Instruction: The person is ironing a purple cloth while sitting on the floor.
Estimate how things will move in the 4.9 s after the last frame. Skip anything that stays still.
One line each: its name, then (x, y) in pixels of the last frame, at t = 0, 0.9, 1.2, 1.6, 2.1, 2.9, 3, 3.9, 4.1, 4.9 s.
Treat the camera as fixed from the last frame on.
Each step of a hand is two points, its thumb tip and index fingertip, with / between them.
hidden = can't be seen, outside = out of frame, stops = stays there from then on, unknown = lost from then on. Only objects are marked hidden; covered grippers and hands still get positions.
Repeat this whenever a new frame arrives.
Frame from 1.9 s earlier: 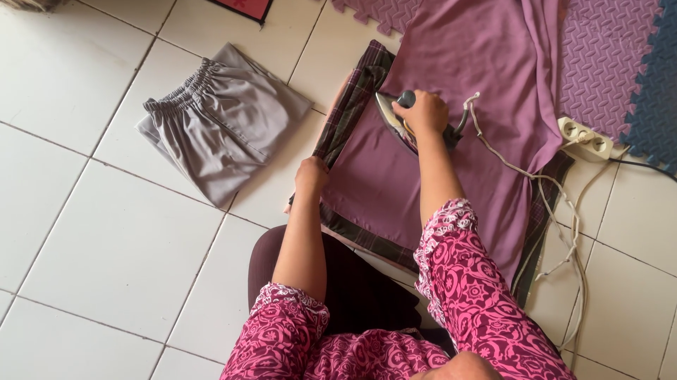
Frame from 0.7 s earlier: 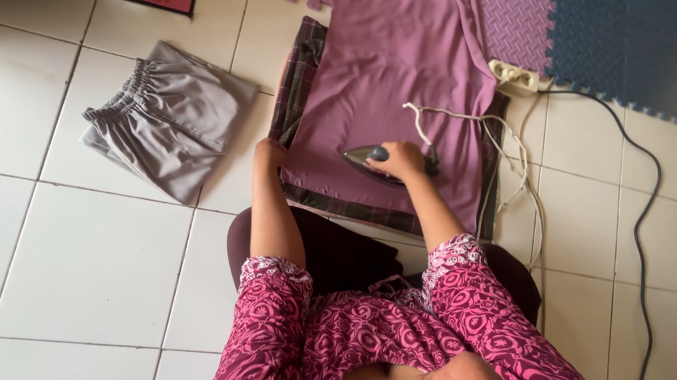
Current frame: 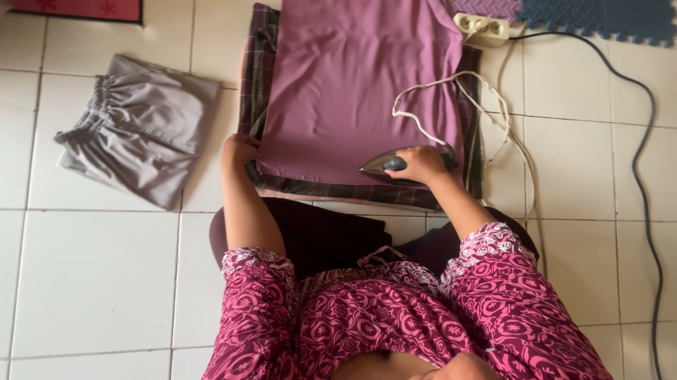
grey electric iron: (408, 166) (478, 190) (417, 167) (452, 137) (501, 158) (343, 99) (346, 95) (474, 124) (472, 142) outside
purple cloth: (365, 69) (358, 73) (362, 71) (358, 69) (357, 64) (358, 66) (356, 63) (352, 64) (352, 63) (371, 76)
left hand: (261, 157)/(259, 143) (264, 144)/(254, 143) (259, 142)/(252, 141) (254, 140)/(249, 139) (254, 139)/(248, 140) (249, 147)/(254, 126) (247, 147)/(253, 125) (242, 143)/(250, 121) (245, 141)/(253, 119) (325, 157)/(325, 138)
right hand: (386, 173)/(397, 162) (404, 184)/(412, 177) (336, 154)/(348, 148) (374, 128)/(385, 131) (463, 133)/(472, 142) (314, 97)/(328, 93) (321, 92)/(335, 88) (454, 105)/(464, 116) (439, 124)/(449, 133) outside/(667, 124)

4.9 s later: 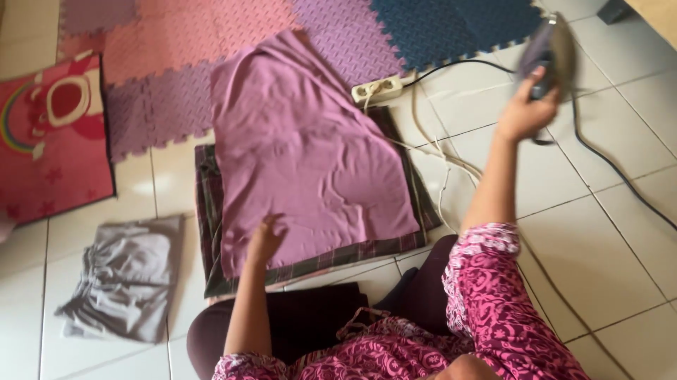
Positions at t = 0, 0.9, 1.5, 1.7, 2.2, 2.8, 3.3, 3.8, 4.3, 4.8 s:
grey electric iron: (546, 69) (493, 103) (446, 139) stops
purple cloth: (305, 158) (305, 158) (295, 141) (298, 138) (289, 141) (292, 56) (259, 159) (285, 181) stops
left hand: (286, 228)/(282, 213) (316, 234)/(317, 240) (257, 236)/(259, 256) (260, 230)/(254, 248) (311, 217)/(331, 229) (99, 102)/(121, 82) (150, 275)/(160, 272) (207, 298)/(210, 302) (197, 283)/(196, 300) (235, 270)/(229, 265)
right hand: (539, 68)/(537, 77) (492, 111)/(487, 111) (334, 218)/(335, 209) (331, 230)/(326, 215) (393, 169)/(389, 165) (441, 4)/outside (443, 181)/(428, 170) (430, 226)/(427, 223) (425, 196)/(420, 197) (399, 233)/(399, 236)

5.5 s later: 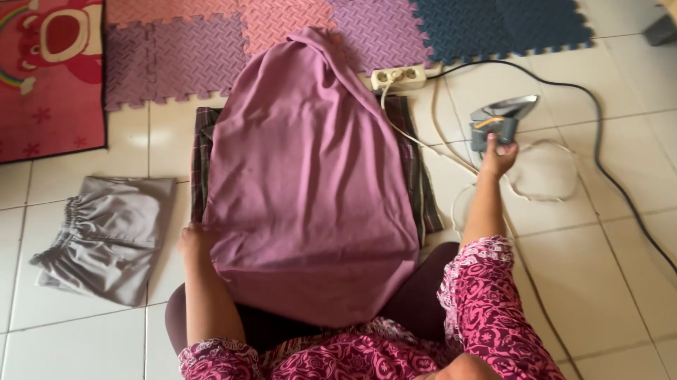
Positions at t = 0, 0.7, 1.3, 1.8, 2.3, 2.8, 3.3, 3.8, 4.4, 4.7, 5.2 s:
grey electric iron: (498, 122) (264, 203) (155, 254) (71, 265) (50, 281) (99, 261) (147, 198) (156, 192) (147, 296) (217, 217) (273, 169)
purple cloth: (312, 179) (298, 169) (285, 164) (252, 177) (236, 195) (289, 194) (296, 190) (296, 189) (302, 196) (293, 195) (290, 200)
left hand: (218, 227)/(201, 226) (213, 211)/(207, 202) (214, 211)/(213, 208) (181, 200)/(168, 199) (159, 207)/(161, 209) (222, 236)/(219, 237) (225, 236)/(220, 235) (220, 235)/(223, 236) (225, 238)/(225, 235) (232, 234)/(229, 234) (233, 236)/(234, 225)
right hand: (493, 131)/(509, 131) (311, 188)/(320, 174) (271, 216)/(283, 203) (223, 224)/(235, 211) (206, 232)/(218, 218) (221, 213)/(234, 199) (233, 172)/(249, 158) (240, 169)/(255, 157) (280, 252)/(297, 236) (297, 192)/(315, 179) (319, 151)/(337, 142)

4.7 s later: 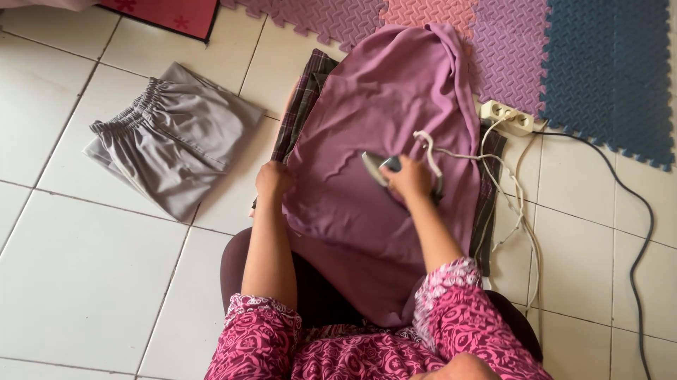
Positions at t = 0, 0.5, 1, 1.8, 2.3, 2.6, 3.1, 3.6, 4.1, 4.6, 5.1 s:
grey electric iron: (400, 177) (424, 154) (398, 226) (420, 222) (455, 173) (480, 200) (391, 221) (486, 173) (631, 244) (572, 205) (564, 193)
purple cloth: (379, 169) (376, 174) (383, 170) (381, 182) (381, 166) (381, 174) (395, 178) (429, 193) (429, 193) (429, 193) (402, 175)
left hand: (290, 175)/(285, 173) (294, 178)/(296, 167) (293, 174)/(299, 161) (285, 167)/(298, 152) (281, 163)/(289, 145) (281, 163)/(291, 146) (287, 162)/(291, 150) (340, 163)/(344, 149) (439, 266)/(450, 260) (453, 296)/(467, 286) (379, 298)/(379, 273)
right hand: (380, 167)/(399, 163) (409, 138)/(427, 137) (379, 219)/(396, 212) (407, 208)/(420, 207) (446, 153)/(457, 157) (478, 176)/(487, 186) (376, 205)/(389, 205) (526, 145)/(506, 150) (669, 255)/(639, 249) (578, 215)/(565, 206) (497, 220)/(507, 219)

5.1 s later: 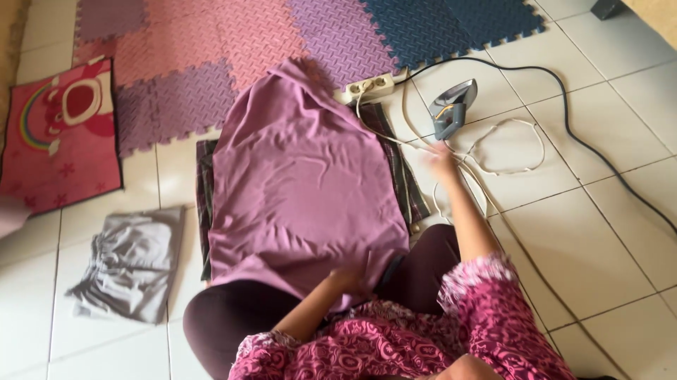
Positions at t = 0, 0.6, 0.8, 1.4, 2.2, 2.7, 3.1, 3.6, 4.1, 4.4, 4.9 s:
grey electric iron: (452, 109) (452, 109) (452, 109) (452, 109) (452, 109) (452, 109) (452, 109) (452, 109) (452, 108) (418, 92) (308, 226)
purple cloth: (307, 188) (282, 172) (290, 151) (308, 257) (321, 219) (316, 219) (314, 217) (321, 217) stops
left hand: (367, 296)/(361, 275) (275, 214)/(268, 209) (214, 204)/(212, 198) (221, 314)/(230, 305) (245, 245)/(223, 247) (244, 242)/(239, 244) (236, 240)/(230, 240) (240, 253)/(229, 251) (236, 253)/(230, 261) (236, 244)/(233, 247) (241, 241)/(238, 242)
right hand: (414, 166)/(424, 159) (374, 179)/(363, 175) (402, 135)/(394, 125) (465, 295)/(457, 288) (391, 201)/(409, 206) (388, 201)/(401, 196) (391, 189)/(400, 185) (415, 208)/(421, 199) (451, 114)/(471, 110) (418, 99)/(433, 94) (300, 237)/(310, 220)

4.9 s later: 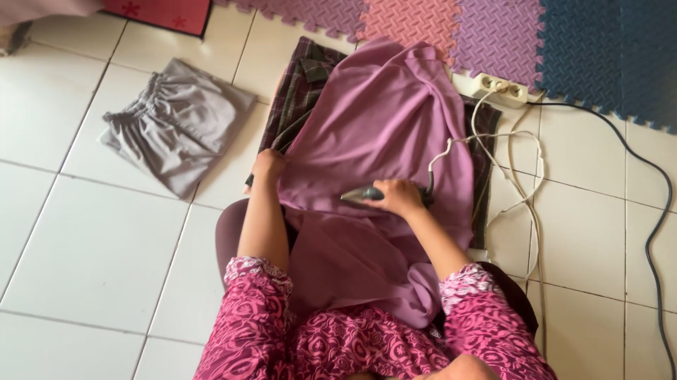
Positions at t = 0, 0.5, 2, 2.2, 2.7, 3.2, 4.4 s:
grey electric iron: (385, 196) (329, 186) (331, 155) (345, 127) (351, 122) (375, 179) (483, 187)
purple cloth: (376, 185) (371, 180) (381, 176) stops
left hand: (288, 158)/(283, 156) (273, 141)/(273, 143) (284, 141)/(279, 148) (294, 159)/(285, 157) (291, 161)/(288, 158) (297, 156)/(294, 156) (299, 145)/(300, 138)
right hand: (363, 198)/(379, 186) (309, 188)/(327, 179) (314, 149)/(333, 148) (328, 117)/(348, 116) (334, 112)/(352, 110) (353, 176)/(374, 172) (461, 174)/(480, 180)

